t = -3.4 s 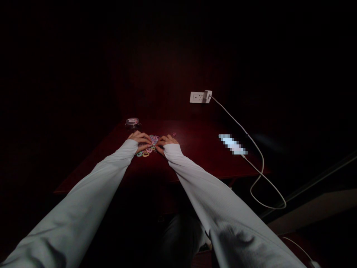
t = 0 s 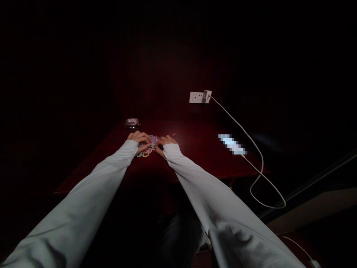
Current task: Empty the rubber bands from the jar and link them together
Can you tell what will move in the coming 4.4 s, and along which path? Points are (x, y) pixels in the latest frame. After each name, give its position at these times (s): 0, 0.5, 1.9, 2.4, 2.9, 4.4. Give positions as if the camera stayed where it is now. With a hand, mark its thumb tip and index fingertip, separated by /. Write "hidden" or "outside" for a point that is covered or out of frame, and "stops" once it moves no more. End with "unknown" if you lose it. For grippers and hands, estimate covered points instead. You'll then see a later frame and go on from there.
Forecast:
small pink rubber band: hidden hidden (154, 144) (154, 144) (172, 132) hidden
left hand: (150, 144)/(148, 146) (151, 144)/(150, 145) (152, 146)/(152, 145) (151, 144)/(151, 144) (147, 139)/(148, 141) (138, 135)/(139, 135)
right hand: (154, 147)/(155, 147) (155, 147)/(154, 144) (153, 146)/(154, 146) (154, 146)/(154, 146) (173, 133)/(173, 134) (165, 141)/(161, 139)

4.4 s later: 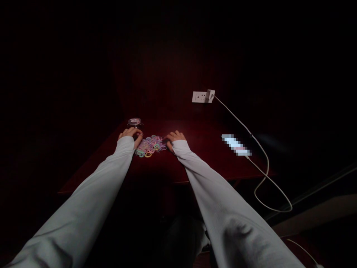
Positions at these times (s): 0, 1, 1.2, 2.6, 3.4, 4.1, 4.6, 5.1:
left hand: (141, 135)/(141, 135) (142, 135)/(142, 137) (144, 139)/(144, 137) (149, 138)/(146, 138) stops
right hand: (167, 141)/(164, 140) (150, 152)/(146, 145) (153, 148)/(151, 142) (154, 147)/(151, 146) (152, 149)/(147, 147) (154, 147)/(150, 147) (153, 148)/(147, 145) (148, 155)/(144, 154)

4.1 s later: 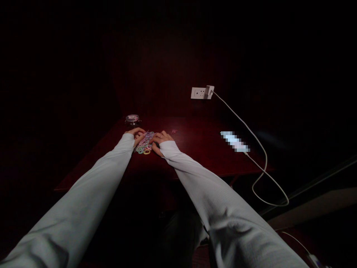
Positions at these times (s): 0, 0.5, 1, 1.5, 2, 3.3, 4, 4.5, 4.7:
right hand: (152, 144)/(148, 144) (151, 144)/(146, 142) (146, 151)/(142, 150) (146, 150)/(142, 148) (148, 146)/(144, 144) (151, 141)/(147, 142) (151, 141)/(149, 142) (152, 141)/(152, 138) (152, 140)/(152, 139)

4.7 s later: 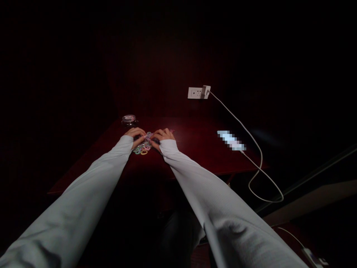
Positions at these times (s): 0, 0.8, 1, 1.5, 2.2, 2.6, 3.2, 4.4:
small pink rubber band: (150, 138) (172, 129) stops
left hand: (146, 136)/(145, 138) (143, 135)/(143, 134) (142, 135)/(143, 134) (141, 134)/(140, 134) (140, 134)/(134, 137) (142, 139)/(137, 140) (142, 133)/(138, 137) (142, 141)/(139, 140)
right hand: (149, 141)/(149, 139) (173, 129)/(173, 131) (175, 130)/(175, 130) (168, 133)/(169, 132) (156, 141)/(151, 139) (157, 141)/(152, 139) (155, 143)/(151, 141) (152, 145)/(147, 142)

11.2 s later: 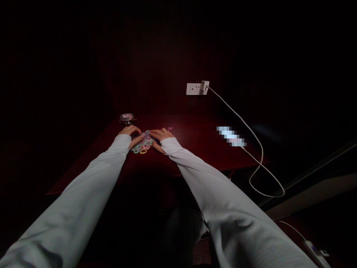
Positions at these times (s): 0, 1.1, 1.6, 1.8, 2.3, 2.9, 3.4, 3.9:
left hand: (142, 135)/(140, 134) (143, 136)/(142, 135) (143, 137)/(143, 136) (142, 137)/(144, 135) (148, 145)/(146, 131) (146, 141)/(145, 133) (145, 137)/(146, 132) (144, 138)/(147, 137)
right hand: (152, 142)/(147, 133) (151, 144)/(145, 137) (151, 144)/(145, 138) (152, 143)/(147, 138) (153, 143)/(147, 139) (154, 142)/(150, 140) (153, 143)/(149, 139) (153, 142)/(146, 139)

